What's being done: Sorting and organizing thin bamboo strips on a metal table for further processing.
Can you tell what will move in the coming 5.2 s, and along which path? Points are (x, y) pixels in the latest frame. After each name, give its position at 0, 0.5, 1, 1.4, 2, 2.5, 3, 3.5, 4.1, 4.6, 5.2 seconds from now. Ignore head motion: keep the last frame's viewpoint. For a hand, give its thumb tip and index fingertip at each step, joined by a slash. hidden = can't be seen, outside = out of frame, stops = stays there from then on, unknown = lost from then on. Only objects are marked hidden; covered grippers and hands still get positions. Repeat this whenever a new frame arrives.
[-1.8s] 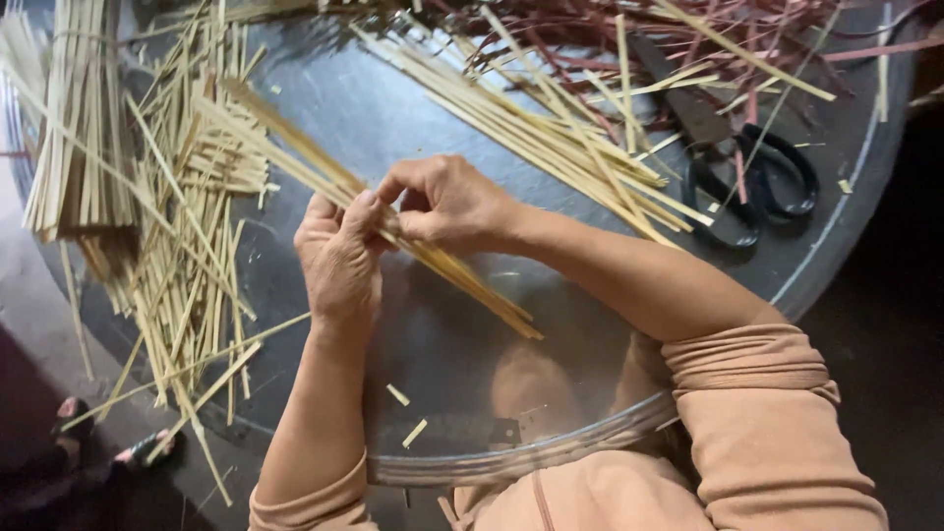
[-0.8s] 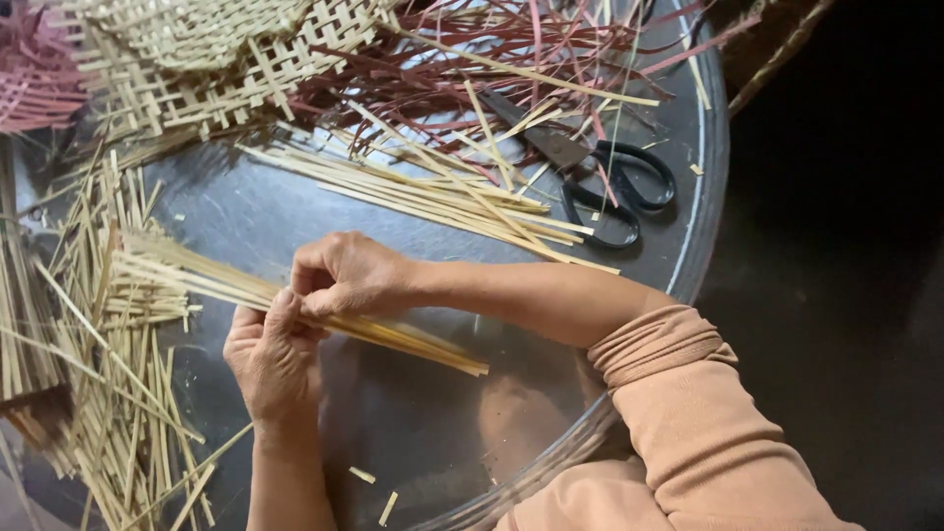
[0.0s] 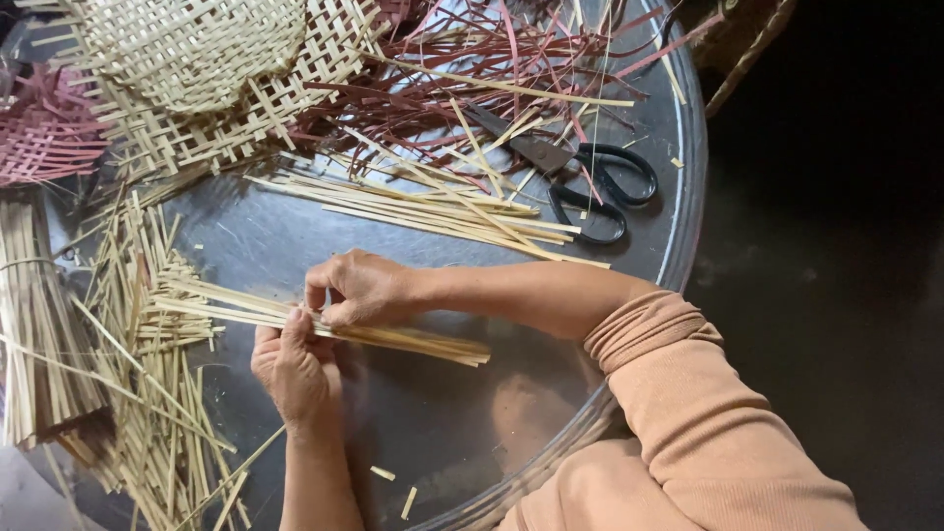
right hand: (326, 317)/(316, 313) (329, 313)/(305, 309) (332, 312)/(312, 309) (329, 312)/(312, 310) (328, 322)/(316, 312) (663, 397)/(672, 407) (634, 415)/(631, 413) (631, 439)/(618, 425) (639, 436)/(635, 421) (653, 445)/(664, 435) (649, 427)/(658, 415)

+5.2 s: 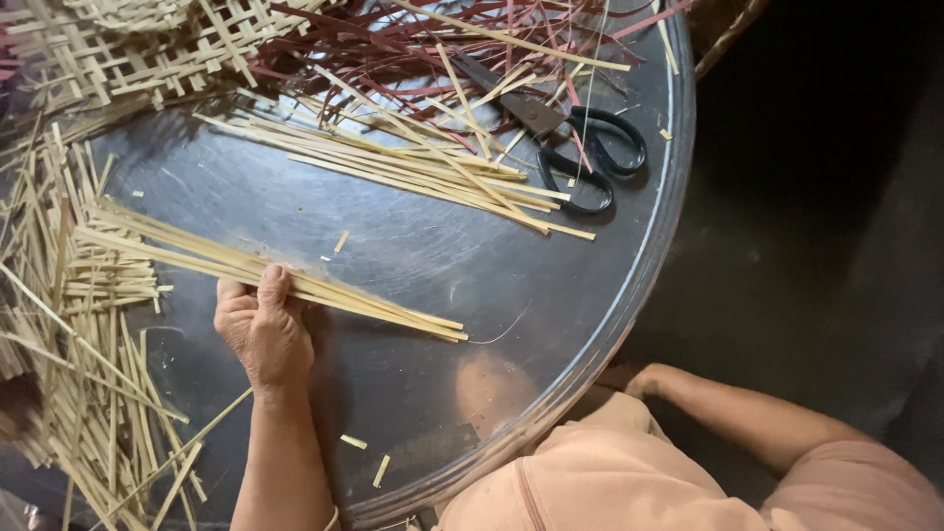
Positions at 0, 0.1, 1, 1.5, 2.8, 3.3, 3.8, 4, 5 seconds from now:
bunch of thin bamboo strips: (274, 277) (276, 278) (274, 273) (272, 276) (256, 291) (282, 285) (308, 285) (311, 286) (317, 282)
left hand: (274, 272)/(263, 275) (275, 271)/(264, 274) (276, 264)/(267, 266) (274, 266)/(265, 269) (262, 281)/(254, 284) (290, 277)/(282, 280) (316, 281)/(307, 277) stops
right hand: (614, 399)/(622, 387) (618, 398)/(626, 386) (640, 397)/(643, 381) (648, 384)/(649, 368) (644, 326)/(641, 322) (366, 295)/(355, 284) (367, 301)/(357, 301) (369, 299)/(357, 298) (371, 288)/(360, 290)

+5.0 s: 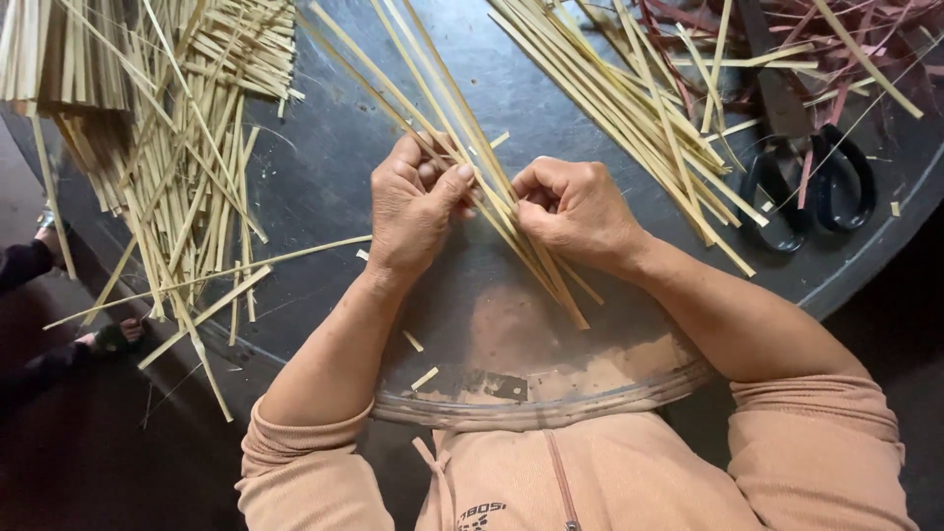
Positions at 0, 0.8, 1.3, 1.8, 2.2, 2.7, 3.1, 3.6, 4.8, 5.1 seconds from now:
bunch of thin bamboo strips: (475, 167) (458, 169) (451, 162) (466, 171) (484, 176) (513, 168) (519, 171) (522, 171) (526, 176) (542, 175)
left hand: (470, 166)/(458, 155) (473, 185)/(457, 126) (468, 172)/(449, 121) (476, 169)/(452, 121) (464, 156)/(456, 150) (467, 174)/(462, 173) (488, 185)/(493, 170) (475, 182)/(504, 159) (447, 188)/(531, 162) (447, 275)/(552, 162)
right hand: (524, 202)/(512, 198) (532, 195)/(517, 182) (528, 187)/(528, 169) (508, 217)/(500, 217) (525, 199)/(524, 203) (527, 192)/(527, 194) (528, 190)/(525, 191) (530, 190)/(530, 192) (535, 205)/(537, 202) (541, 200)/(552, 207)

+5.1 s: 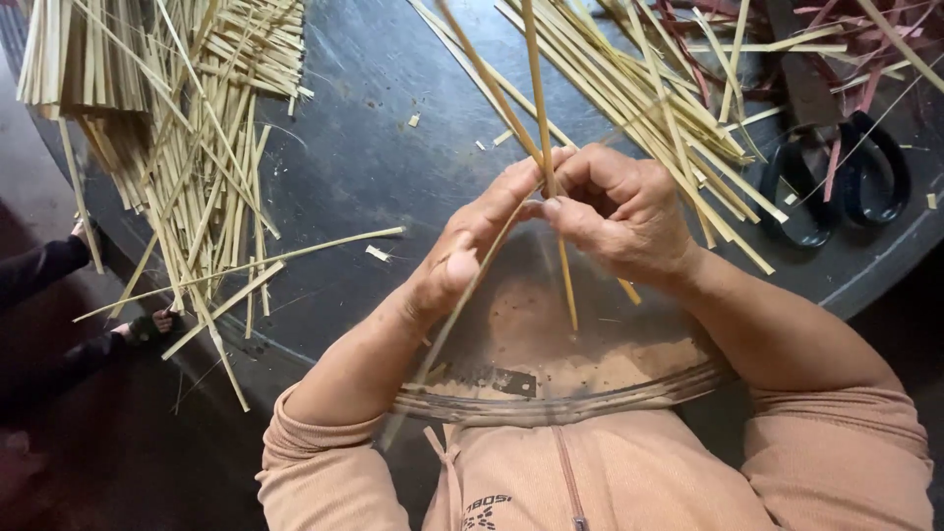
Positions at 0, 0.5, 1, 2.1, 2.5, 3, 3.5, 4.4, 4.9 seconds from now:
bunch of thin bamboo strips: (543, 174) (496, 191) hidden (515, 142) (513, 141) (512, 143) (505, 144) (514, 150) (516, 151)
left hand: (443, 277)/(554, 160) (507, 178)/(523, 171) (487, 165)/(484, 144) (544, 195)/(548, 157) (546, 195)/(541, 168) (536, 189)/(541, 147) (538, 193)/(533, 161) (542, 207)/(539, 176) (542, 205)/(541, 177)
right hand: (543, 199)/(554, 206) (528, 210)/(535, 208) (562, 183)/(561, 174) (600, 149)/(609, 152) (607, 139)/(612, 146) (568, 181)/(587, 192) (579, 184)/(588, 189) (574, 189)/(588, 191) (590, 175)/(594, 174)

